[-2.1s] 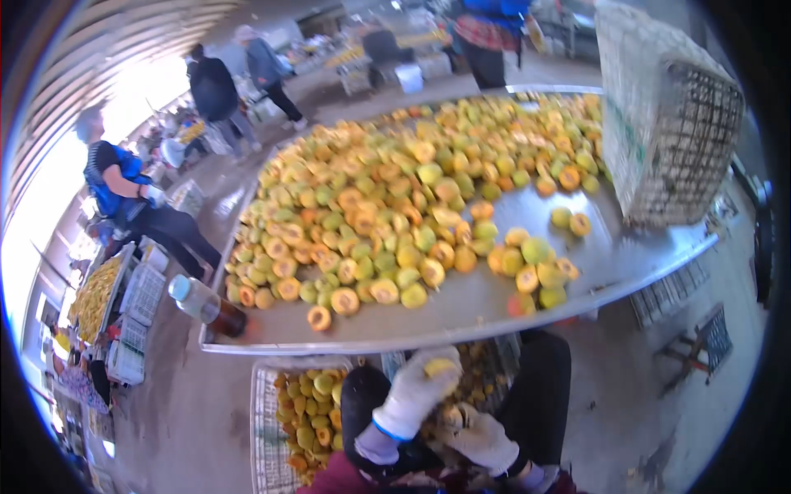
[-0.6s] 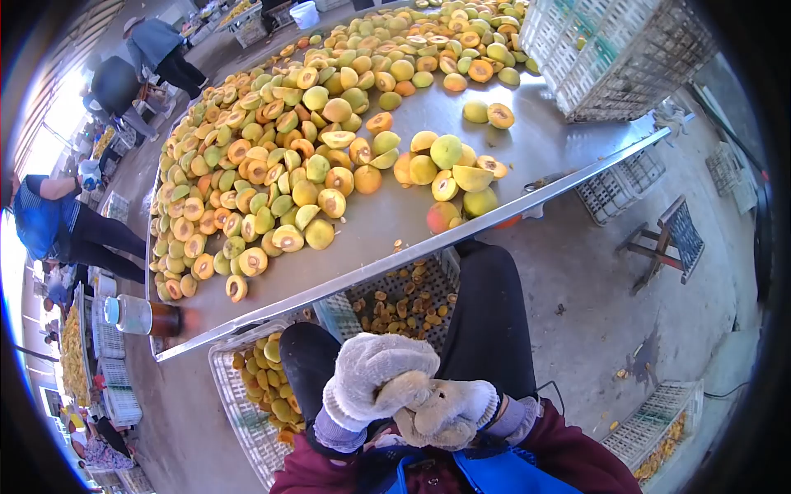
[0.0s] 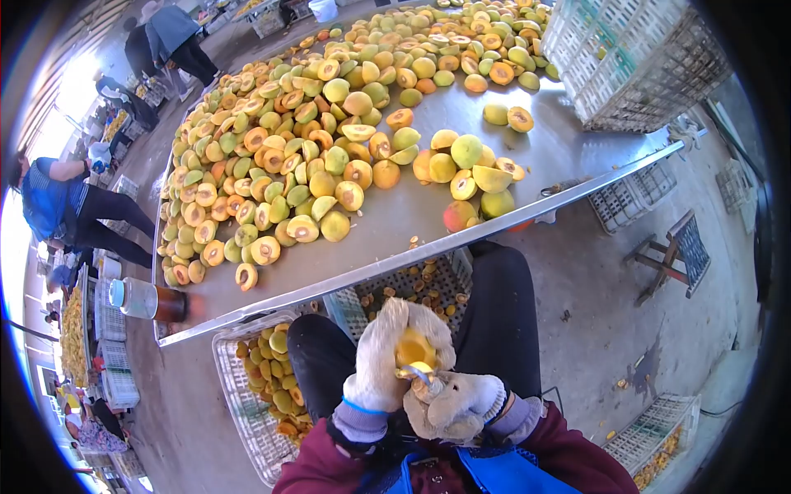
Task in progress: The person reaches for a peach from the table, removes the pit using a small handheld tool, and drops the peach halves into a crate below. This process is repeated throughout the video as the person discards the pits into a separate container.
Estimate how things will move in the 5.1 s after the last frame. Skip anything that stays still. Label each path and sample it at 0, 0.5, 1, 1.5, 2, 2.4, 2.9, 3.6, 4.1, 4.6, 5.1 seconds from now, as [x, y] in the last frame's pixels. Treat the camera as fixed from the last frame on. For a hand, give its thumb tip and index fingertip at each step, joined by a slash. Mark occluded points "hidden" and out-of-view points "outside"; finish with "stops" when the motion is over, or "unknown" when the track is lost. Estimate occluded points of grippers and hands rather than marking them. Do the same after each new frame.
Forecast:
small metal pitting tool: [420, 377] [401, 350] [410, 333] [405, 352] [398, 360] [406, 364] [412, 372] [427, 396] [401, 349] [411, 338] [432, 337]
orange-fleshed peach half: hidden hidden hidden [332, 236] [366, 334] [392, 355] [409, 358] [390, 344] hidden hidden hidden
yellow-green peach half: hidden hidden hidden hidden [322, 256] [322, 256] [322, 256] [322, 256] [329, 248] [390, 310] [426, 329]
yellow peach half with leaf: [335, 225] [335, 225] [344, 247] [348, 254] [350, 260] stops
left hand: [400, 313]/[434, 328] [284, 305]/[267, 285] [357, 215]/[340, 193] [332, 230]/[338, 209] [326, 309]/[374, 297] [354, 332]/[398, 317] [394, 330]/[418, 329] [356, 313]/[394, 322] [339, 256]/[314, 236] [369, 290]/[394, 281] [410, 322]/[418, 308]
right hand: [437, 417]/[424, 422] [400, 386]/[405, 391] [405, 361]/[406, 373] [397, 378]/[400, 384] [387, 389]/[398, 375] [389, 392]/[403, 370] [397, 403]/[401, 396] [438, 436]/[430, 441] [395, 385]/[400, 390] [400, 360]/[407, 357] [414, 352]/[429, 321]

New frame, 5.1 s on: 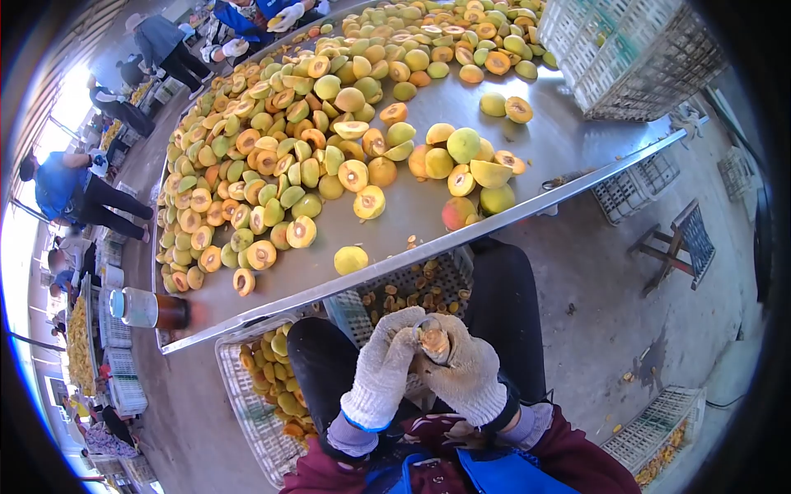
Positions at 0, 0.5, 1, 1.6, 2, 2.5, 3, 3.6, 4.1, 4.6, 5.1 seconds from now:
small metal pitting tool: [431, 343] [414, 356] [415, 364] [430, 377] [422, 375] [405, 364] [398, 353] [406, 347] [406, 356] [409, 364] [416, 368]
yellow-green peach half: [424, 336] [398, 340] [412, 346] [436, 366] [420, 364] hidden hidden hidden hidden hidden hidden
yellow peach half with leaf: [351, 259] [351, 259] [351, 259] [351, 259] [351, 259] [351, 259] [345, 247] [374, 322] [380, 334] [408, 342] hidden
left hand: [407, 329]/[416, 313] [359, 324]/[395, 306] [390, 323]/[413, 316] [422, 351]/[445, 345] [383, 326]/[424, 338] [271, 326]/[267, 317] [350, 249]/[340, 225] [355, 301]/[379, 293] [346, 307]/[388, 303] [393, 328]/[410, 319] [406, 330]/[408, 310]
right hand: [413, 359]/[427, 327] [397, 376]/[417, 360] [398, 393]/[403, 386] [436, 417]/[418, 419] [430, 416]/[413, 422] [407, 405]/[405, 408] [392, 384]/[400, 386] [393, 369]/[409, 355] [394, 377]/[411, 360] [396, 389]/[401, 383] [402, 393]/[406, 398]

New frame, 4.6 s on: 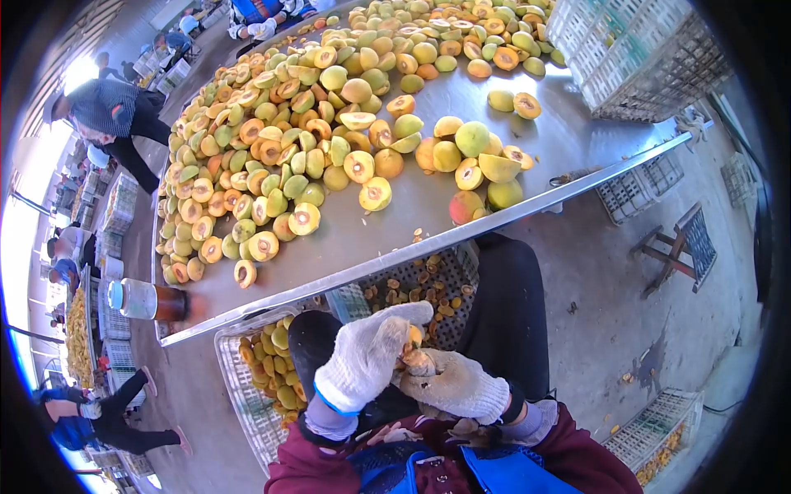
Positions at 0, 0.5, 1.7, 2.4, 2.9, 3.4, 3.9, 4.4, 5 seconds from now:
small metal pitting tool: [414, 359] [423, 364] [434, 371] [441, 373] [440, 375] [432, 374] [410, 345] [398, 353] [399, 372]
yellow peach half with leaf: [413, 337] hidden [415, 348] [442, 344] [444, 362] [435, 354] hidden hidden hidden
yellow-green peach half: [305, 219] [305, 219] [305, 219] [305, 219] [305, 219] [305, 219] [305, 219] [330, 235] [356, 297]
left hand: [400, 322]/[417, 314] [414, 324]/[415, 304] [441, 338]/[444, 321] [455, 349]/[462, 328] [422, 339]/[450, 335] [404, 313]/[444, 314] [271, 316]/[263, 309] [335, 240]/[315, 225] [364, 300]/[353, 278]
right hand: [401, 385]/[406, 379] [408, 389]/[411, 394] [428, 400]/[422, 408] [447, 401]/[436, 414] [447, 412]/[434, 425] [441, 421]/[422, 421] [410, 383]/[403, 387] [398, 386]/[390, 373] [392, 392]/[405, 369]

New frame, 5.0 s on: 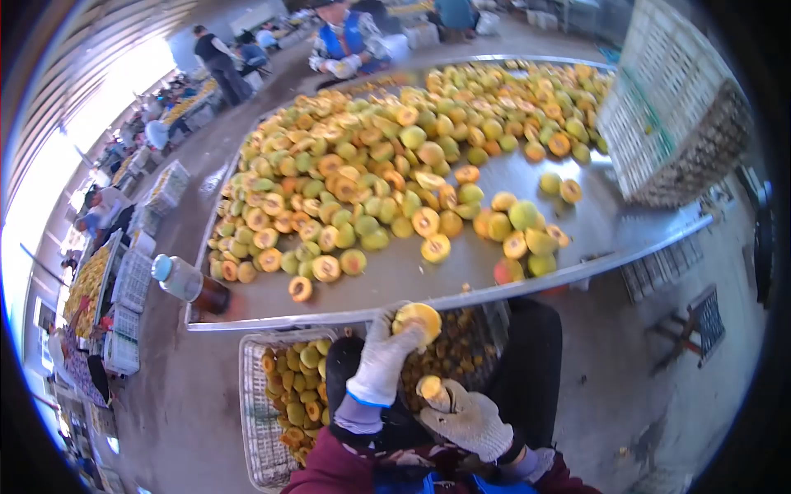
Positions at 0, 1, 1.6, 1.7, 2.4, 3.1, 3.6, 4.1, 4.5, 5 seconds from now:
small metal pitting tool: [434, 394] [452, 392] [452, 383] [454, 385] [460, 385] [446, 395] [453, 403] [476, 399] stops
yellow-green peach half: [417, 324] [434, 340] [447, 372] [448, 376] [456, 378] [440, 381] [457, 383] [461, 373] [458, 383] [464, 386]
left hand: [422, 328]/[413, 310] [444, 336]/[434, 315] [438, 358]/[452, 348] [441, 360]/[454, 353] [443, 361]/[457, 357] [415, 358]/[440, 354] [453, 353]/[460, 364] [473, 368]/[467, 350] [477, 375]/[480, 359] [493, 383]/[500, 363]
right hand: [424, 410]/[439, 393] [434, 409]/[453, 388] [443, 399]/[461, 355] [444, 400]/[457, 359] [441, 397]/[461, 371] [434, 409]/[451, 395] [436, 419]/[437, 417] [454, 419]/[454, 421] [454, 425]/[450, 427] [480, 423]/[468, 430]

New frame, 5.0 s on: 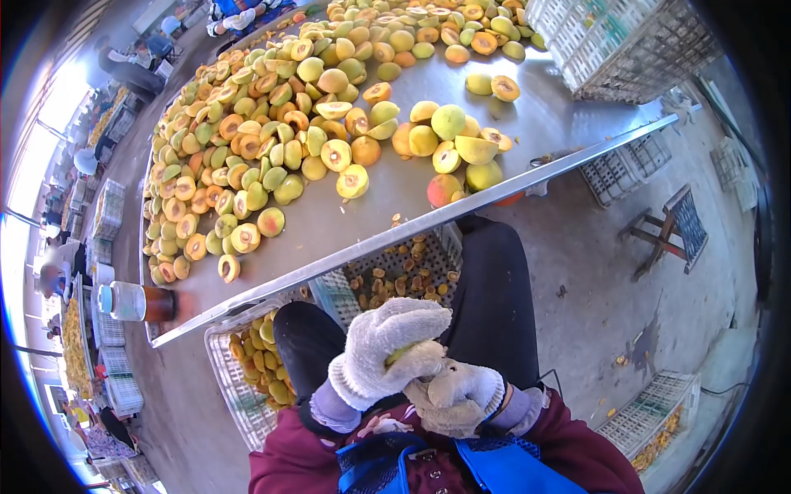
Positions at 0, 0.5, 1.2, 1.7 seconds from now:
small metal pitting tool: [421, 366] [421, 361] [407, 359] [389, 327]
yellow-green peach half: [402, 353] [407, 331] [408, 343] hidden
left hand: [439, 343]/[442, 316] [435, 331]/[436, 306] [380, 312]/[417, 309] [261, 317]/[248, 306]
right hand: [435, 395]/[424, 402] [424, 392]/[416, 400] [420, 402]/[410, 410] [390, 366]/[389, 371]

